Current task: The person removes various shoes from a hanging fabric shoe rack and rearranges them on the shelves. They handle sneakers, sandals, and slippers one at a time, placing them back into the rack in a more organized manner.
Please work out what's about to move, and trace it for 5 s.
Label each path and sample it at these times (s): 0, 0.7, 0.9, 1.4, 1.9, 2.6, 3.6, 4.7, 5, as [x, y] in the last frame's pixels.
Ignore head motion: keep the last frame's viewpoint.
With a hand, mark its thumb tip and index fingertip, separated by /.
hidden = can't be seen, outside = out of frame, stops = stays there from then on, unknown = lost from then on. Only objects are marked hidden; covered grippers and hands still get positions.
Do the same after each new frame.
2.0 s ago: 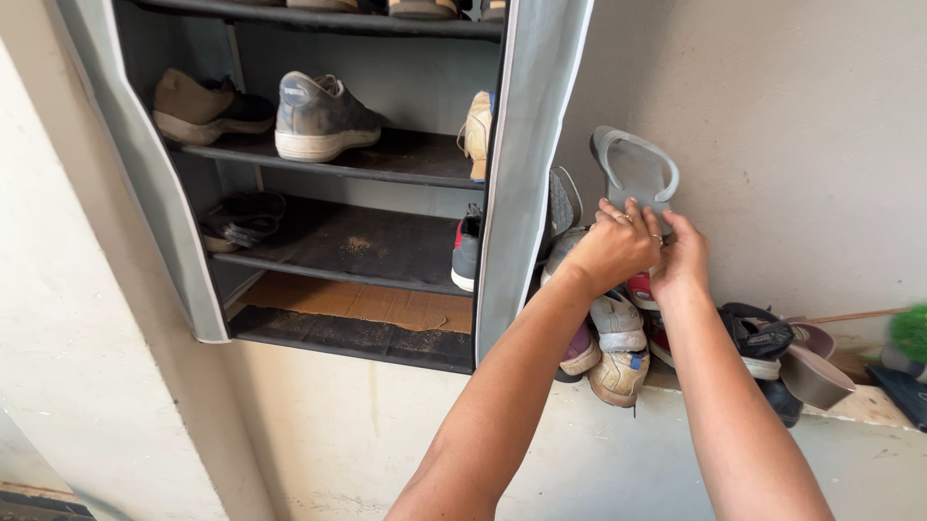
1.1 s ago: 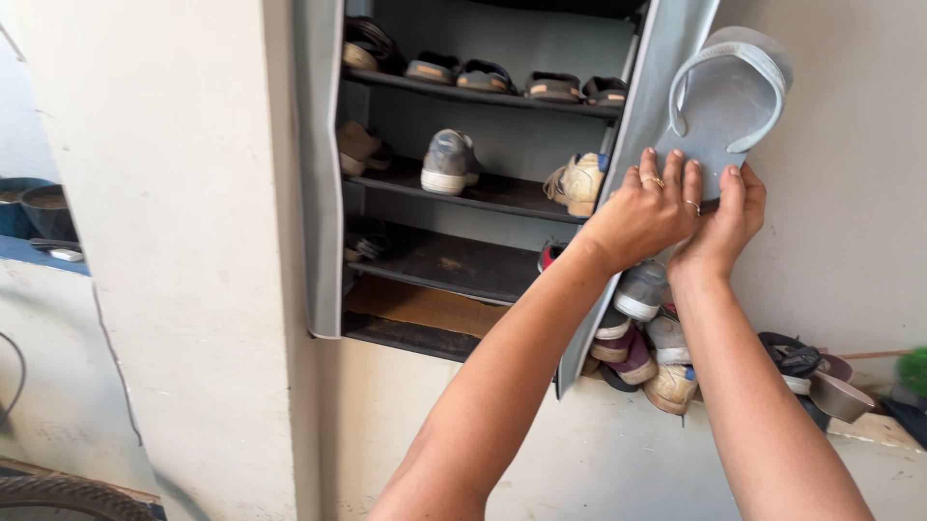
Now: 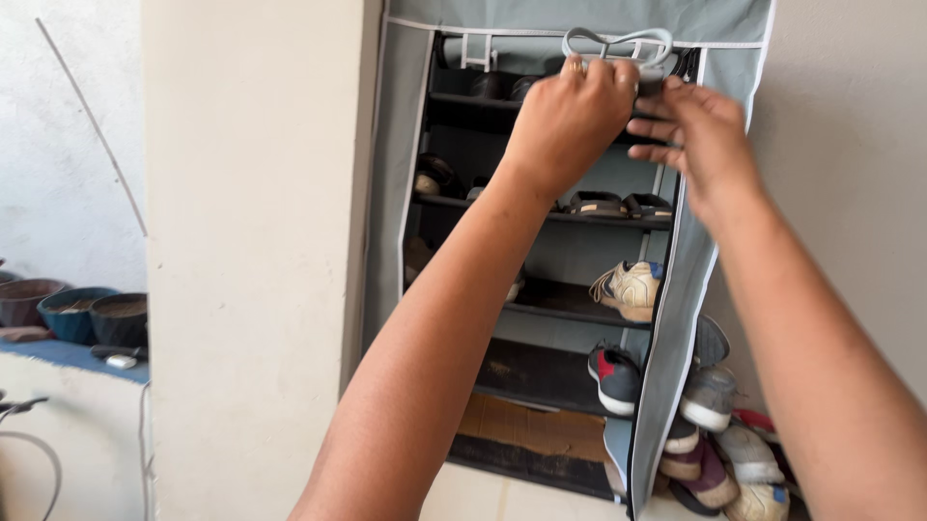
gray flip-flop: [623, 61] [679, 36] [673, 52] [667, 85] [677, 95] [677, 101] [687, 114] [682, 103] [682, 102]
left hand: [604, 90]/[607, 68] [653, 41]/[653, 31] [651, 52]/[649, 46] [628, 105]/[660, 63] [645, 115]/[675, 75] [633, 123]/[682, 87] [650, 131]/[694, 96] [653, 118]/[686, 88] [647, 122]/[683, 92]
right hand: [669, 79]/[647, 94] [675, 53]/[674, 23] [668, 63]/[669, 42] [672, 93]/[674, 78] [700, 97]/[705, 98] [719, 128]/[712, 88] [736, 140]/[702, 114] [720, 102]/[719, 105] [721, 103]/[715, 105]

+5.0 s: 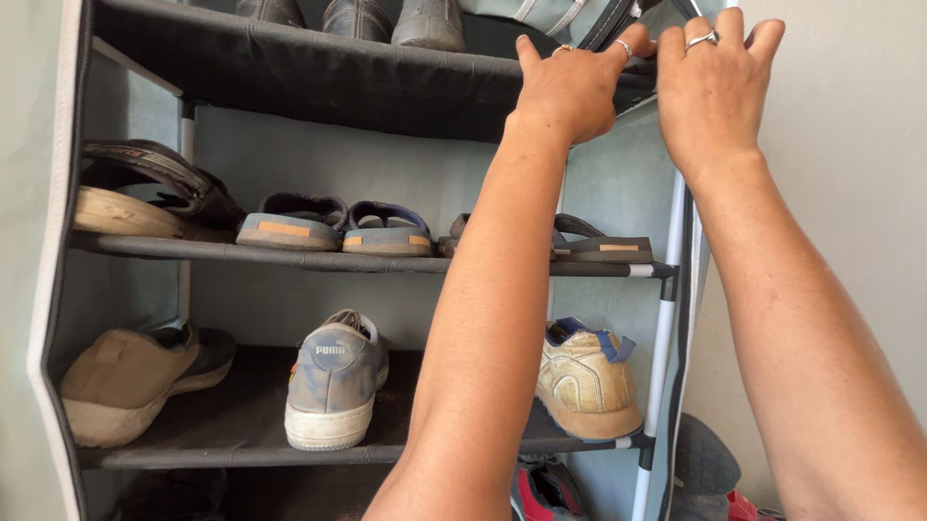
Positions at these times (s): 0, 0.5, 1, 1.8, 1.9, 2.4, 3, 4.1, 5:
gray flip-flop with dark sole: [704, 454] [704, 454] [704, 454] hidden hidden hidden [787, 372] [886, 353] hidden
left hand: [580, 96]/[640, 44] [577, 105]/[640, 29] [618, 140]/[692, 72] [700, 457]/[698, 443] [686, 458]/[679, 443] [671, 450]/[661, 454] [771, 389]/[768, 381] [865, 371]/[871, 347] unknown
right hand: [698, 65]/[687, 69] [653, 150]/[655, 65] [749, 205]/[760, 154] [730, 493]/[718, 444] [712, 494]/[711, 457] outside/[699, 499] outside/[685, 460] [865, 408]/[906, 343] unknown

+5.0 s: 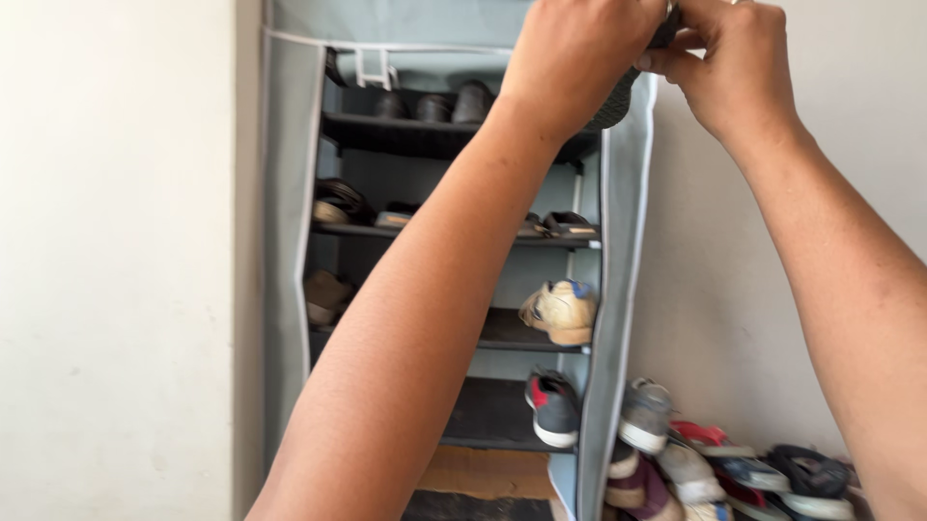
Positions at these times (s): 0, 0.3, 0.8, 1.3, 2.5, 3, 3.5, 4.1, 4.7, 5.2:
gray flip-flop with dark sole: [632, 69] [612, 36] [588, 69] [579, 105] [562, 120] [555, 119] [547, 123] [560, 114] [546, 123] [541, 120]
right hand: [648, 58]/[654, 26] [600, 60]/[603, 32] [581, 78]/[584, 56] [582, 102]/[583, 88] [562, 125]/[573, 113] [552, 126]/[571, 115] [558, 130]/[564, 117] [575, 125]/[575, 110] [572, 163]/[569, 120] [566, 172]/[574, 125]

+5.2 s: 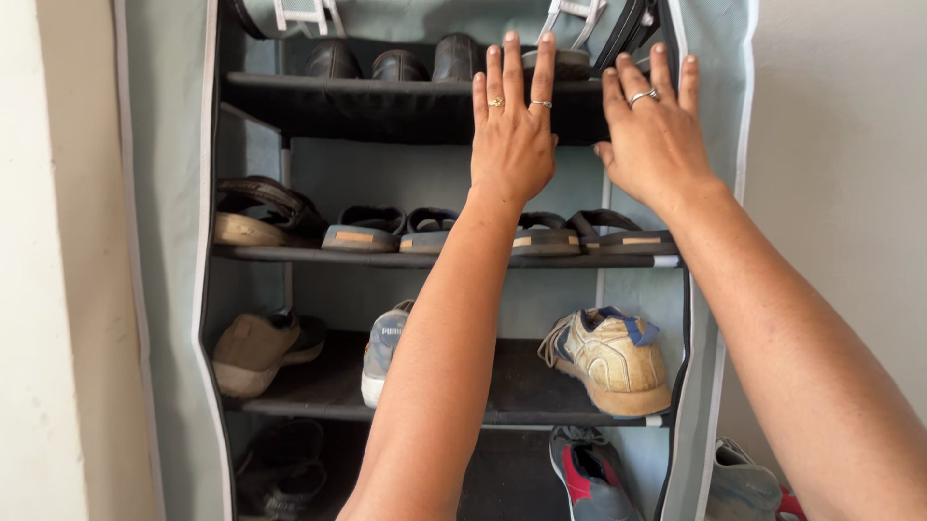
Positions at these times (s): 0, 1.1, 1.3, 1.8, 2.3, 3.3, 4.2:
gray Puma sneaker with colorful logo: [742, 486] [742, 486] [742, 486] [742, 486] [742, 486] [737, 466] [784, 436]
left hand: [550, 133]/[541, 38] [564, 198]/[608, 117] [591, 230]/[636, 148] [711, 319]/[760, 237] [768, 455]/[797, 376] [746, 509]/[737, 423] [785, 515]/[791, 453]
right hand: [597, 147]/[610, 71] [703, 182]/[714, 143] [731, 232]/[742, 192] [829, 354]/[834, 309] [846, 487]/[844, 445] [780, 495]/[757, 479] [815, 456]/[767, 456]

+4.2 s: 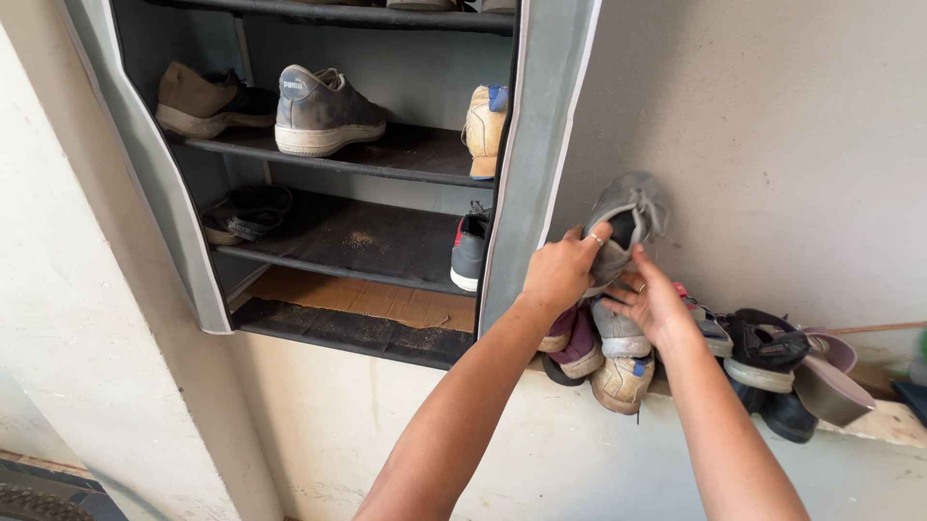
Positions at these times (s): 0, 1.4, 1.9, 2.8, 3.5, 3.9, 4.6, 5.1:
gray Puma sneaker with colorful logo: [620, 229] [341, 130] [275, 148] [387, 108] [398, 126] [381, 120] [377, 123] [376, 129]
left hand: [588, 279]/[602, 231] [280, 258]/[227, 161] [251, 211]/[205, 126] [389, 134]/[368, 69] [351, 136]/[310, 72] [347, 131]/[308, 82] stops
right hand: [637, 246]/[620, 255] [324, 182]/[444, 158] [280, 168]/[352, 151] [392, 162]/[430, 93] [376, 145]/[432, 100] [359, 140]/[415, 99] [367, 145]/[412, 94] [371, 130]/[414, 104]

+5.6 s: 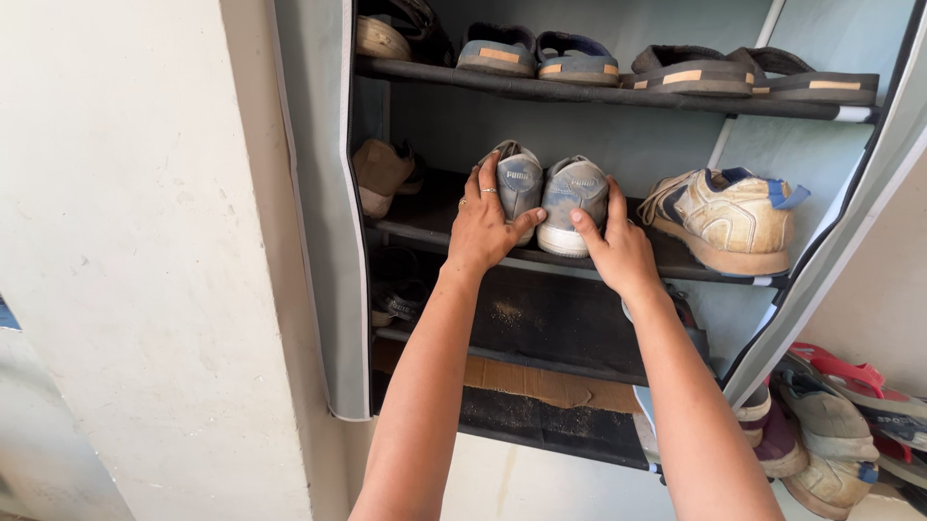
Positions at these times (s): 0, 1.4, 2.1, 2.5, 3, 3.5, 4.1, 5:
worn light gray sneaker: [831, 420] [831, 420] [831, 420] [831, 420] [831, 420] [816, 410] [801, 403] [827, 397]
left hand: [547, 215]/[490, 150] [736, 317]/[699, 223] [902, 428]/outside outside [871, 408]/[857, 355] [808, 415]/[769, 372] [810, 415]/[763, 375] [842, 423]/[810, 384]
right hand: [578, 212]/[615, 179] [806, 376]/[832, 316] outside outside outside [864, 456]/[872, 422] [837, 468]/[844, 420] [832, 470]/[838, 427]

